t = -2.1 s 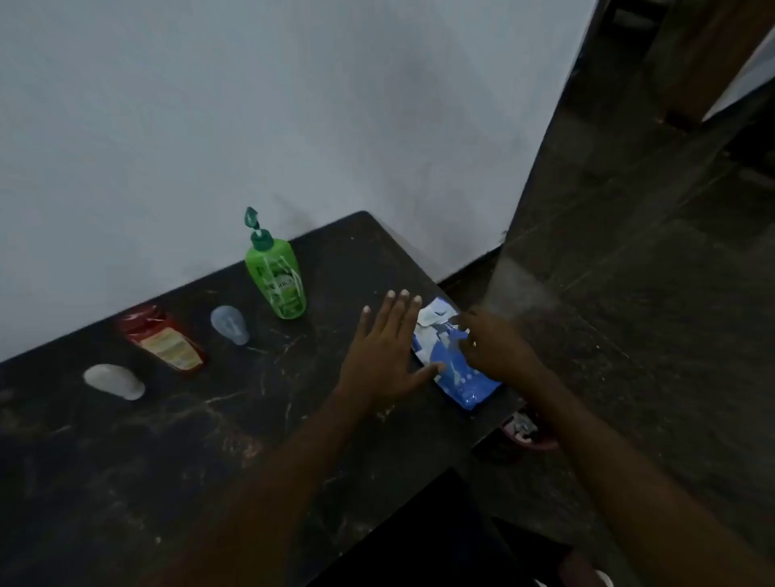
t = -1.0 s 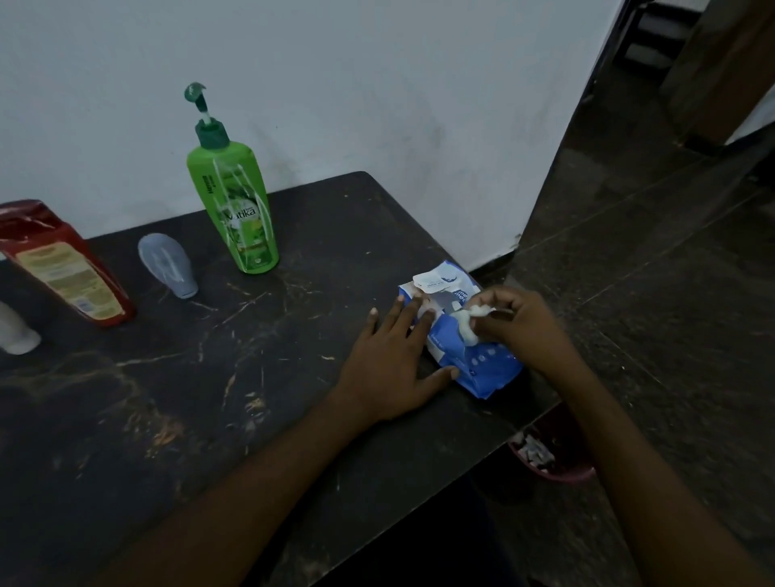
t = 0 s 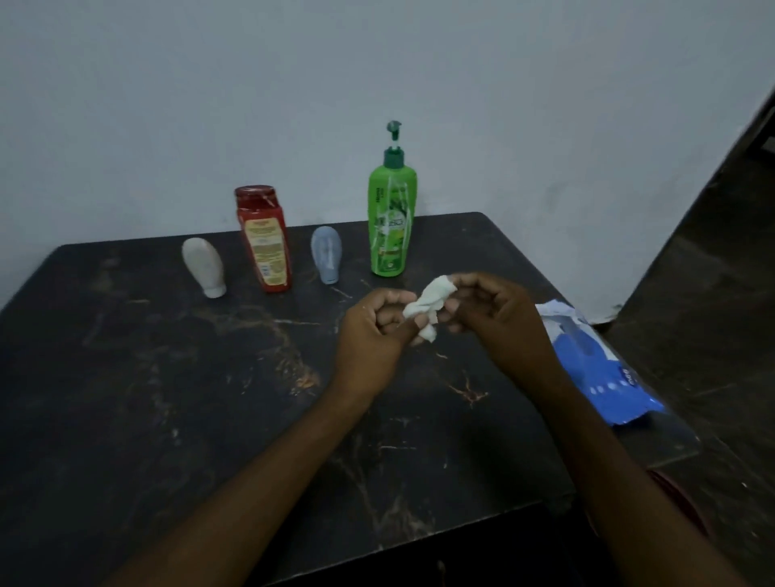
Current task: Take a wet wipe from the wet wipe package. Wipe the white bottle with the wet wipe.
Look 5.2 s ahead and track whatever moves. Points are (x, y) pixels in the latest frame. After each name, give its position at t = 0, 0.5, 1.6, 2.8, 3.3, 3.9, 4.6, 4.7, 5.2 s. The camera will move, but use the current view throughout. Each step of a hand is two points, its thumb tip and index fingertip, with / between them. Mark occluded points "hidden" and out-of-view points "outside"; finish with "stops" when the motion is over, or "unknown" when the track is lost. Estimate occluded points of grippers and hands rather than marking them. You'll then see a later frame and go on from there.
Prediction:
white wet wipe: (430, 304) (270, 315) (252, 311) (374, 369) (369, 373) (356, 388) (381, 372) stops
small white bottle: (205, 266) (205, 266) (204, 264) (333, 380) stops
left hand: (420, 320)/(413, 305) (262, 320)/(268, 314) (225, 287)/(200, 286) (320, 404)/(309, 382) (320, 404)/(314, 380) (321, 404)/(314, 380) (321, 406)/(315, 385) stops
right hand: (454, 303)/(445, 287) (277, 329)/(273, 313) (256, 312)/(261, 296) (376, 367)/(378, 350) (372, 376)/(377, 361) (362, 384)/(363, 390) (385, 361)/(389, 377) (383, 367)/(384, 368) (383, 366)/(384, 362)

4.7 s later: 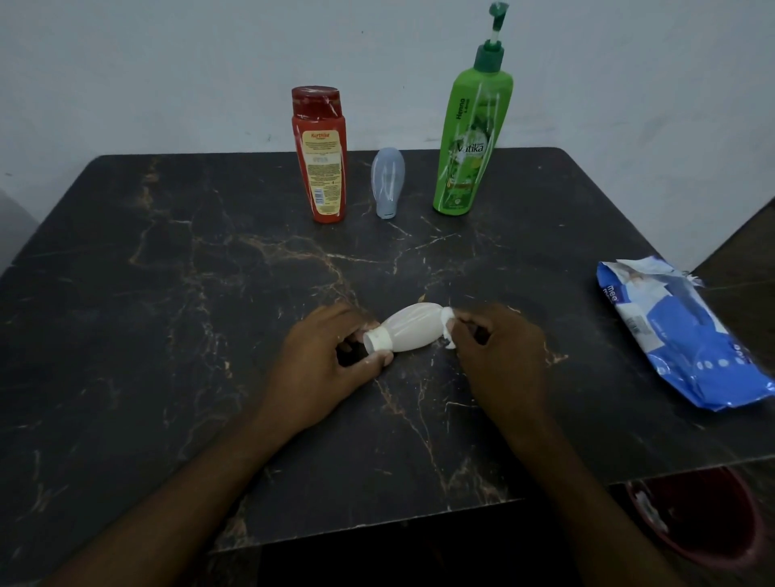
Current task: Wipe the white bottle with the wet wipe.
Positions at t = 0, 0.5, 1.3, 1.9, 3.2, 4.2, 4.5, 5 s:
white wet wipe: (448, 324) (446, 323) (406, 333) (411, 331) (402, 335) (458, 341) (454, 334) (450, 325)
right hand: (457, 317)/(456, 318) (456, 316)/(456, 311) (410, 331)/(405, 323) (412, 327)/(407, 320) (400, 332)/(395, 320) (463, 331)/(463, 336) (463, 322)/(460, 329) (454, 322)/(461, 314)

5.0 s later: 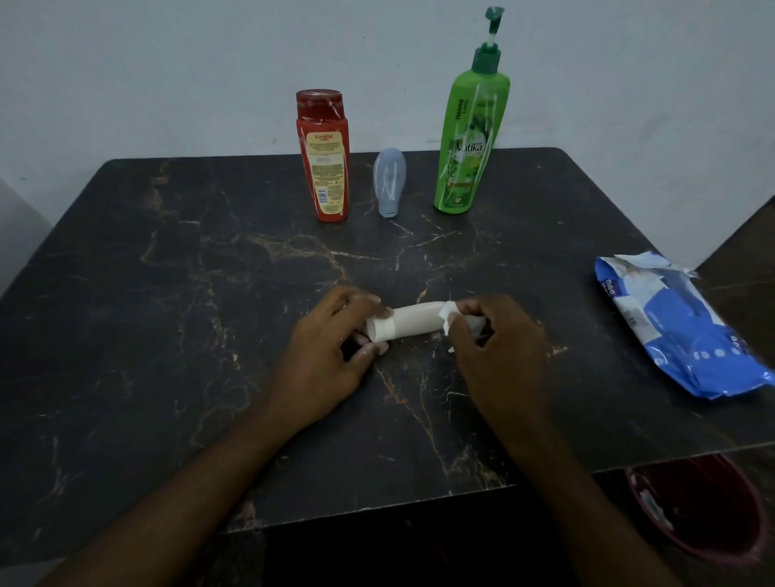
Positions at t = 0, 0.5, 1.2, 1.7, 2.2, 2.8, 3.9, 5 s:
white wet wipe: (451, 317) (439, 314) (446, 315) (402, 322) (402, 326) (454, 327) (404, 341) (438, 334)
small white bottle: (411, 321) (403, 316) (402, 316) (388, 321) (386, 323) (405, 319) (401, 319) (407, 324)
right hand: (454, 314)/(461, 306) (446, 313)/(450, 302) (452, 303)/(452, 291) (405, 323)/(400, 311) (406, 323)/(400, 315) (456, 306)/(450, 303) (398, 335)/(397, 329) (438, 323)/(437, 318)

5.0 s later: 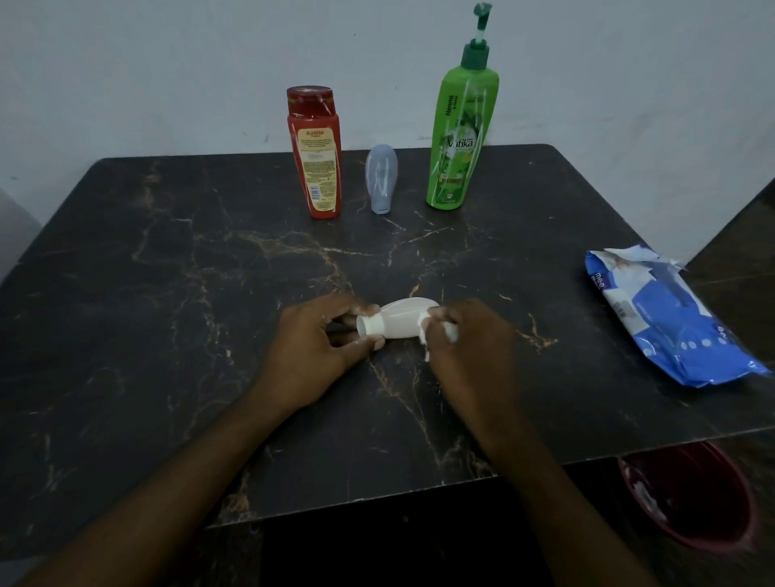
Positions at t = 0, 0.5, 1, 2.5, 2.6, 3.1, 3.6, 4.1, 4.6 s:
white wet wipe: (430, 328) (435, 324) (405, 334) (428, 311) (434, 310) (424, 319) (436, 307) (404, 345) (388, 319)
small white bottle: (400, 318) (400, 319) (394, 314) (400, 323) (402, 322) (396, 319) (400, 319) (400, 313) (375, 323)
right hand: (430, 317)/(429, 312) (442, 312)/(439, 308) (397, 323)/(394, 316) (432, 306)/(433, 293) (440, 305)/(442, 291) (419, 319)/(421, 301) (439, 299)/(444, 287) (393, 336)/(384, 322) (387, 316)/(384, 315)

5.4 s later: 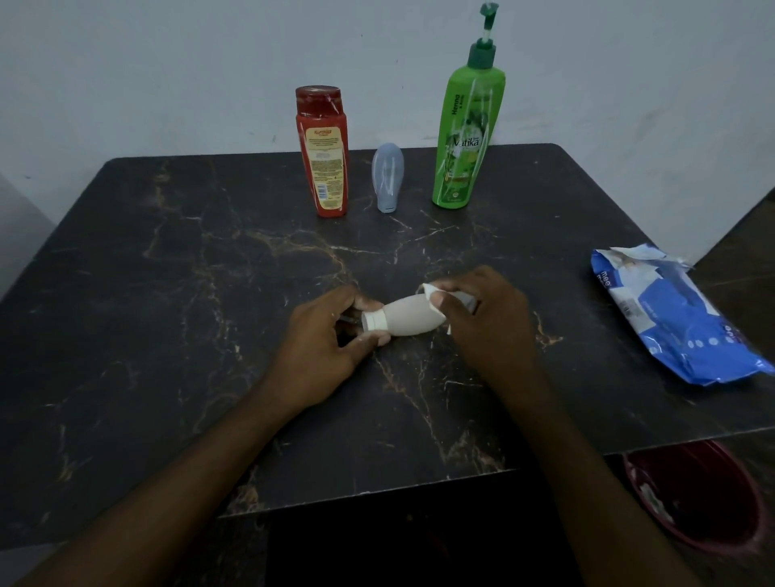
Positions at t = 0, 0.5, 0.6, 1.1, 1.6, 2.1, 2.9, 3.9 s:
white wet wipe: (436, 298) (440, 275) (436, 277) (441, 293) (431, 301) (435, 304) (442, 305) (432, 338)
small white bottle: (406, 316) (395, 299) (397, 305) (386, 301) (380, 289) (386, 280) (388, 304) (385, 319)
left hand: (384, 333)/(378, 307) (353, 308)/(364, 286) (355, 310)/(367, 288) (346, 308)/(354, 282) (344, 302)/(350, 281) (348, 301)/(349, 283) (349, 309)/(354, 285) (361, 301)/(347, 257)
right hand: (438, 292)/(440, 280) (444, 270)/(431, 263) (437, 271)/(429, 265) (434, 282)/(428, 282) (434, 291)/(432, 283) (443, 290)/(441, 285) (440, 289)/(442, 276) (426, 327)/(425, 323)

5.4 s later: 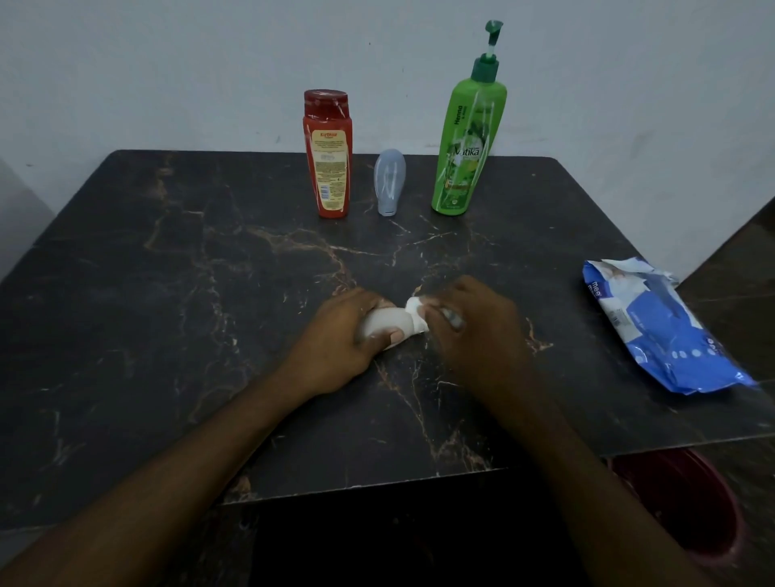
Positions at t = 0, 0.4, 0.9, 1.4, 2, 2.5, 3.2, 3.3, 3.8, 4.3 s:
white wet wipe: (418, 312) (423, 319) (430, 327) (431, 352) (421, 319) (415, 317) (424, 309) (423, 303) (426, 344) (436, 320)
small white bottle: (389, 323) (388, 324) (402, 327) (408, 328) (399, 337) (395, 333) (396, 331) (395, 326) (387, 310) (389, 324)
left hand: (398, 332)/(393, 307) (399, 332)/(395, 311) (396, 344)/(397, 323) (408, 343)/(399, 327) (414, 351)/(400, 328) (404, 349)/(394, 327) (401, 346)/(390, 325) (407, 343)/(390, 321) (400, 321)/(388, 314) (402, 340)/(396, 334)
right hand: (426, 307)/(425, 308) (432, 316)/(432, 320) (441, 332)/(442, 330) (428, 353)/(427, 349) (426, 324)/(421, 311) (421, 321)/(416, 309) (428, 305)/(416, 299) (428, 304)/(414, 296) (433, 338)/(424, 331) (439, 316)/(435, 306)

